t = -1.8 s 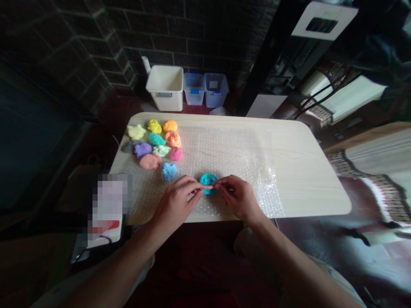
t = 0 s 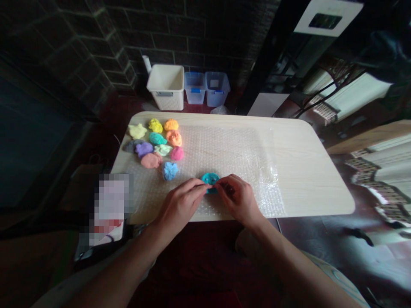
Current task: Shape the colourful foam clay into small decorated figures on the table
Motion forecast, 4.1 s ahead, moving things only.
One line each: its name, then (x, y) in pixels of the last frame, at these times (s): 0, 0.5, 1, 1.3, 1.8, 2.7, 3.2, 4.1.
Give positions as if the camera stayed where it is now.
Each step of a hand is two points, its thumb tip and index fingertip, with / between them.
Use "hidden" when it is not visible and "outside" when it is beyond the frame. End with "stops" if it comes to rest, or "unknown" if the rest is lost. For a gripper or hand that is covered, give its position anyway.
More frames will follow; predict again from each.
teal clay face disc: (210, 181) (210, 181) (210, 181) (210, 181) (210, 183) (213, 178) (219, 177) (216, 181)
thin salmon clay strip: (211, 187) (210, 186) (211, 185) (211, 186) (211, 187) (213, 183) (219, 180) (216, 183)
left hand: (204, 191)/(213, 187) (206, 186)/(212, 186) (207, 185)/(210, 183) (208, 185)/(211, 185) (199, 180)/(201, 173) (205, 188)/(204, 166) (200, 188)/(196, 164) (243, 224)/(233, 247)
right hand: (217, 186)/(215, 188) (216, 186)/(215, 188) (217, 186)/(215, 187) (215, 187)/(211, 188) (223, 182)/(222, 177) (221, 193)/(224, 164) (221, 189)/(223, 169) (259, 196)/(244, 202)

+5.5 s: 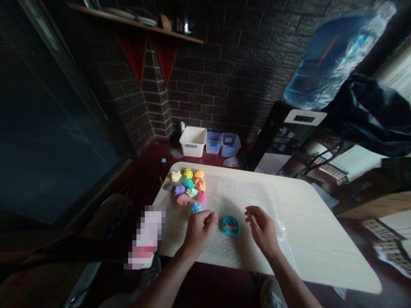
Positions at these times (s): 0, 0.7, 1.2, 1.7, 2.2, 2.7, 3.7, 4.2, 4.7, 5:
teal clay face disc: (231, 225) (231, 225) (231, 225) (231, 225) (231, 225) (231, 225) (230, 223) (236, 218) (242, 214) (241, 213)
thin salmon clay strip: (231, 227) (231, 227) (231, 227) (231, 227) (231, 227) (231, 227) (231, 226) (237, 220) (242, 216) (241, 215)
left hand: (216, 211)/(216, 225) (223, 214)/(221, 228) stops
right hand: (249, 212)/(245, 210) (247, 212)/(243, 210) (244, 214)/(240, 212) (242, 214)/(239, 212) (241, 215)/(238, 213) (241, 216)/(238, 213) (233, 232)/(232, 210) (239, 228)/(238, 206) (242, 223)/(243, 204) (242, 222)/(244, 204)

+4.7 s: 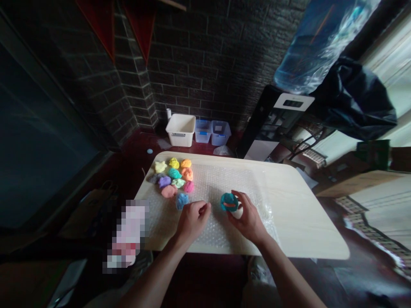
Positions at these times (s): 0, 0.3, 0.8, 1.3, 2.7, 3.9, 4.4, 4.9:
teal clay face disc: (229, 203) (228, 202) (227, 203) (225, 204) (285, 175) (276, 175) stops
thin salmon clay strip: (230, 205) (229, 205) (227, 205) (225, 206) (286, 176) (277, 176) stops
left hand: (210, 205)/(207, 218) (210, 205)/(208, 217) (210, 204)/(208, 217) (211, 201)/(212, 204) (212, 205)/(210, 207) (199, 198)/(202, 201) (193, 200)/(200, 200) (172, 193)/(170, 182)
right hand: (230, 211)/(231, 193) (229, 211)/(231, 193) (226, 212)/(231, 193) (225, 213)/(230, 194) (285, 180)/(288, 168) (213, 205)/(214, 198) (208, 197)/(207, 194) (211, 199)/(209, 197)

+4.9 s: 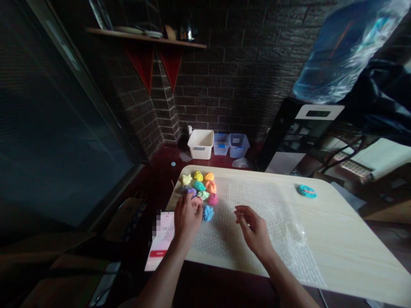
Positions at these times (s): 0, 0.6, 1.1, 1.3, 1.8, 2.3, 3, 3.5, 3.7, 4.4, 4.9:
salmon pink clay lump: (196, 203) (200, 206) (202, 204) (211, 210) (211, 211) (211, 211) (211, 214) (211, 216) (211, 216) hidden hidden
light blue clay lump: (208, 213) (208, 213) (208, 213) (222, 218) (243, 214) (243, 221) (247, 216) (237, 216) (232, 211) stops
left hand: (199, 204)/(197, 193) (202, 208)/(204, 202) (207, 202)/(208, 202) (213, 204)/(214, 204) (213, 214)/(217, 205) (216, 207)/(217, 204) (226, 211)/(228, 213) (232, 211)/(236, 210) (235, 213)/(235, 206) (230, 210)/(232, 214) (229, 209)/(225, 200)
right hand: (237, 212)/(234, 210) (235, 217)/(232, 214) (220, 225)/(220, 209) (218, 225)/(220, 206) (235, 215)/(239, 209) (233, 208)/(238, 220) (232, 205)/(241, 222) (243, 205)/(234, 209) (234, 216)/(232, 208) (230, 219)/(230, 210) (236, 211)/(238, 208)

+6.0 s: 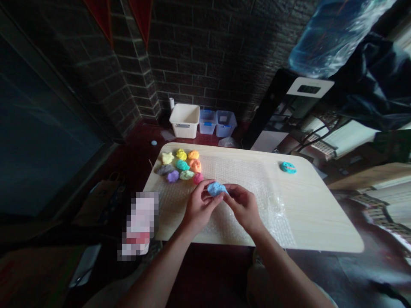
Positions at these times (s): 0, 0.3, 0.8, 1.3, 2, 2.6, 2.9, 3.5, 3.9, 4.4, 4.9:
light blue clay lump: (216, 189) (218, 193) (218, 193) (218, 191) (215, 191) (219, 195) (219, 190) (222, 196) (220, 194) (223, 194) (220, 194)
left hand: (222, 195)/(216, 182) (221, 195)/(220, 187) (216, 190)/(215, 185) (218, 195)/(215, 183) (212, 192)/(212, 185) (215, 193)/(219, 194) (220, 194)/(219, 194) (219, 192)/(221, 195) (218, 191)/(220, 193) (223, 198)/(214, 180) (222, 197)/(219, 190)
right hand: (222, 194)/(221, 188) (222, 197)/(220, 193) (226, 190)/(221, 191) (222, 194)/(221, 191) (217, 197)/(220, 192) (219, 196)/(217, 194) (221, 191)/(221, 188) (227, 188)/(223, 189) (215, 204)/(217, 187) (220, 201)/(219, 198) (221, 203)/(222, 192)

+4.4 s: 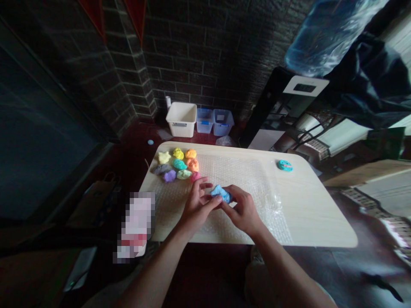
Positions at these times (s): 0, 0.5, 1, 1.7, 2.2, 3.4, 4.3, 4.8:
light blue clay lump: (221, 193) (218, 193) (219, 191) (217, 192) (219, 194) (221, 195) (239, 193) (235, 196)
left hand: (221, 197)/(212, 179) (220, 196)/(217, 189) (217, 191)/(216, 184) (214, 189)/(214, 184) (212, 187)/(212, 182) (226, 201)/(225, 199) (225, 199)/(223, 197) (221, 194)/(225, 200)
right hand: (218, 200)/(217, 197) (219, 202)/(220, 191) (220, 198)/(221, 190) (223, 194)/(223, 193) (229, 190)/(226, 193) (231, 188)/(223, 179) (231, 182)/(231, 190) (221, 187)/(225, 200)

